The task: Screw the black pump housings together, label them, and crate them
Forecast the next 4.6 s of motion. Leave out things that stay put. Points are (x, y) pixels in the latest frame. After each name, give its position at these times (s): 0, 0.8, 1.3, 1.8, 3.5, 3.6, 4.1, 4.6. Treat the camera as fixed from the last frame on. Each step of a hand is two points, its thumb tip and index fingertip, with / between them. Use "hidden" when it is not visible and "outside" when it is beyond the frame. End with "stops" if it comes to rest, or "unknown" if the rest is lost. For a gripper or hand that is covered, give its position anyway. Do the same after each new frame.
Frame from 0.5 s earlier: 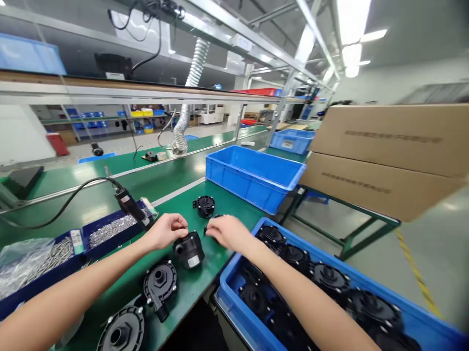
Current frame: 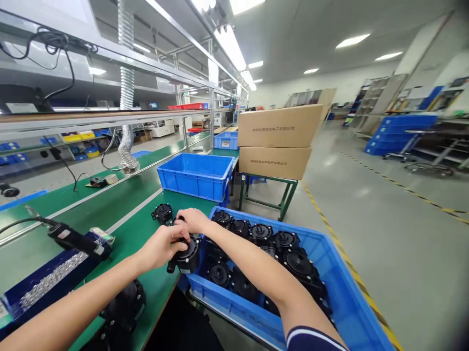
black pump housing: (187, 255) (211, 266) (207, 262) stops
black pump housing: (192, 233) (242, 279) (235, 279) stops
black pump housing: (163, 213) (163, 213) (163, 213) (198, 225) (296, 300) (297, 301) hidden hidden
black pump housing: (126, 302) (127, 302) (127, 301) (169, 277) (264, 289) stops
black pump housing: hidden hidden hidden hidden (298, 256) (363, 282) (355, 310) (345, 303)
left hand: (187, 247)/(190, 245) (209, 267)/(214, 260) (131, 293)/(135, 283) (161, 269)/(163, 274) (280, 241)/(259, 240) (318, 240)/(300, 250) (317, 285)/(306, 283) (320, 316)/(315, 302)
right hand: (179, 223)/(180, 221) (235, 256)/(239, 263) (179, 226)/(180, 217) (197, 213)/(200, 213) (289, 295)/(292, 285) (291, 295)/(292, 285) outside/(341, 346) (336, 286)/(329, 279)

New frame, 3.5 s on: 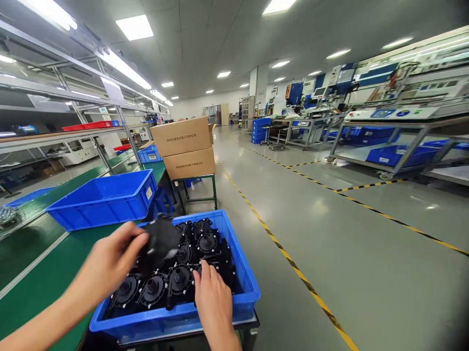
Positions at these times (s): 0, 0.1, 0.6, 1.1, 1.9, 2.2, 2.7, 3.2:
black pump housing: (159, 244) (202, 239) (224, 257) (220, 256) (217, 260) (221, 261) (224, 268) (224, 268)
left hand: (154, 237)/(146, 243) (189, 221)/(184, 234) (211, 252)/(207, 255) (218, 274)/(216, 266) (211, 278)/(207, 267) (207, 277)/(205, 279) (164, 311)/(168, 279) (150, 328)/(158, 283)
right hand: (198, 272)/(200, 263) (199, 272)/(200, 262) (223, 286)/(215, 289) (219, 246)/(219, 243) (224, 238)/(227, 244) (228, 250)/(229, 244) (236, 252)/(239, 242) unknown

